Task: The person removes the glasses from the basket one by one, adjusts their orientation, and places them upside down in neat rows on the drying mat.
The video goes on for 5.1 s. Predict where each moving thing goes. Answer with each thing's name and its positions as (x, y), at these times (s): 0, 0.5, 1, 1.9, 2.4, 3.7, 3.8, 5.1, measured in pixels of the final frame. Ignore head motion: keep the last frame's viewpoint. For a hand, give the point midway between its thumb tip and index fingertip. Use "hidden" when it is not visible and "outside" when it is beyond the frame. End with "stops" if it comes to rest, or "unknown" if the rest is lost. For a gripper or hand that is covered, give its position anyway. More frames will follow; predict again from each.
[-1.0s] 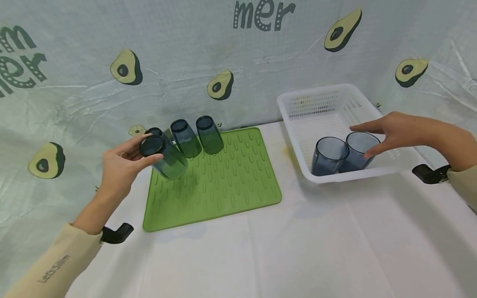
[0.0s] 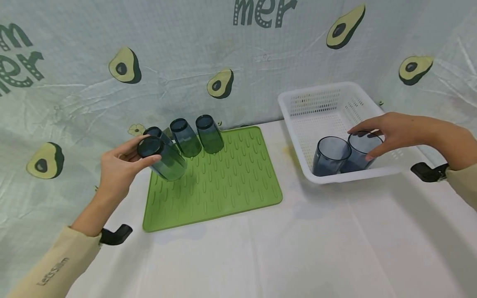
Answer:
blue translucent glass: (162, 158) (159, 160) (153, 158) (151, 161) (152, 162) stops

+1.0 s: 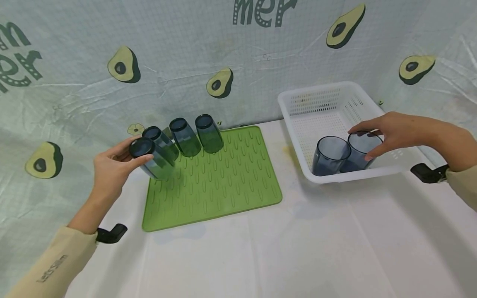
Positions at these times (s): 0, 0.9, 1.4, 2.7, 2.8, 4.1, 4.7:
blue translucent glass: (361, 152) (361, 152) (361, 152) (361, 152) (360, 152) (363, 151) (366, 139)
right hand: (353, 148) (353, 146) (353, 147) (353, 147) (353, 146) (358, 145) (361, 133)

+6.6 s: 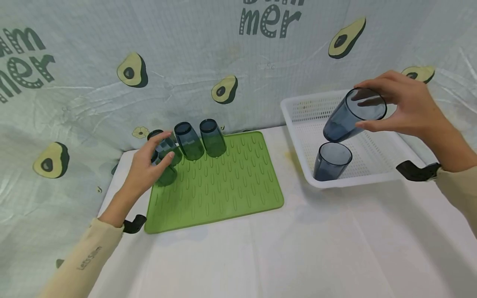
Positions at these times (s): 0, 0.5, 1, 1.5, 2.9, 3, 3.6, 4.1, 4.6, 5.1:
blue translucent glass: (354, 115) (338, 114) (327, 115) (316, 119) (300, 126) (300, 126) (299, 126) (292, 125) (286, 130) (275, 131)
left hand: (170, 142) (187, 146) (195, 147) (201, 149) (244, 154) (246, 153) (263, 149) (267, 148) (265, 148) (252, 145)
right hand: (357, 109) (341, 110) (328, 108) (314, 114) (300, 120) (300, 120) (300, 117) (292, 118) (290, 122) (288, 125)

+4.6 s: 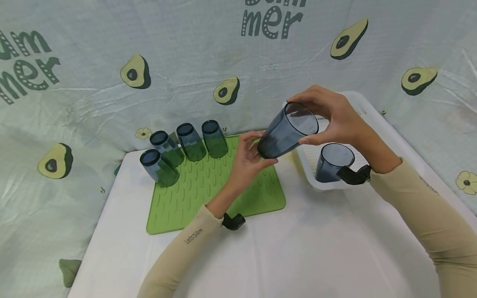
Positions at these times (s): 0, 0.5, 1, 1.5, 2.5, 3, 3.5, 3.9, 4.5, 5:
blue translucent glass: (288, 131) (277, 132) (274, 139) (267, 137) (261, 149) (235, 147) (211, 151) (200, 149) (189, 150) (185, 150)
left hand: (267, 148) (254, 145) (251, 140) (244, 134) (250, 149) (227, 145) (205, 143) (193, 142) (182, 140) (179, 140)
right hand: (292, 122) (290, 125) (281, 141) (275, 141) (291, 150) (322, 156) (326, 156) (325, 158) (326, 162) (327, 162)

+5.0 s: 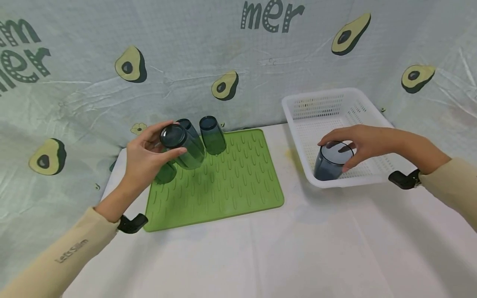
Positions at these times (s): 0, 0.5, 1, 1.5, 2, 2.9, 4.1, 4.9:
blue translucent glass: (183, 147) (181, 149) (179, 151) (182, 153) (184, 155) stops
blue translucent glass: (333, 161) (333, 160) (334, 160) (332, 161) (333, 161) (332, 160) (329, 152) (327, 144)
left hand: (176, 136) (174, 138) (174, 137) (178, 138) (178, 142) (179, 146) stops
right hand: (328, 159) (329, 157) (330, 158) (330, 158) (330, 158) (330, 158) (324, 148) (322, 140)

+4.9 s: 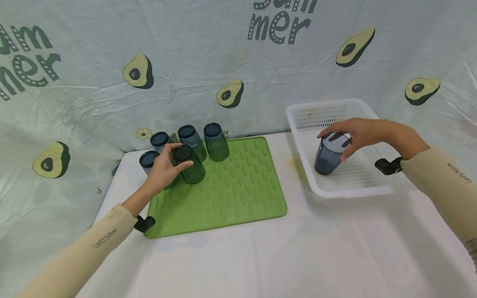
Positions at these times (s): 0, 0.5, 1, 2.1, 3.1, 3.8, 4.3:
blue translucent glass: (332, 153) (332, 149) (336, 139) (338, 138) (328, 138) (313, 138) (305, 137)
left hand: (184, 153) (184, 154) (184, 153) (190, 158) (220, 156) (243, 157) (255, 155)
right hand: (326, 149) (325, 144) (330, 135) (333, 130) (323, 129) (309, 127) (300, 126)

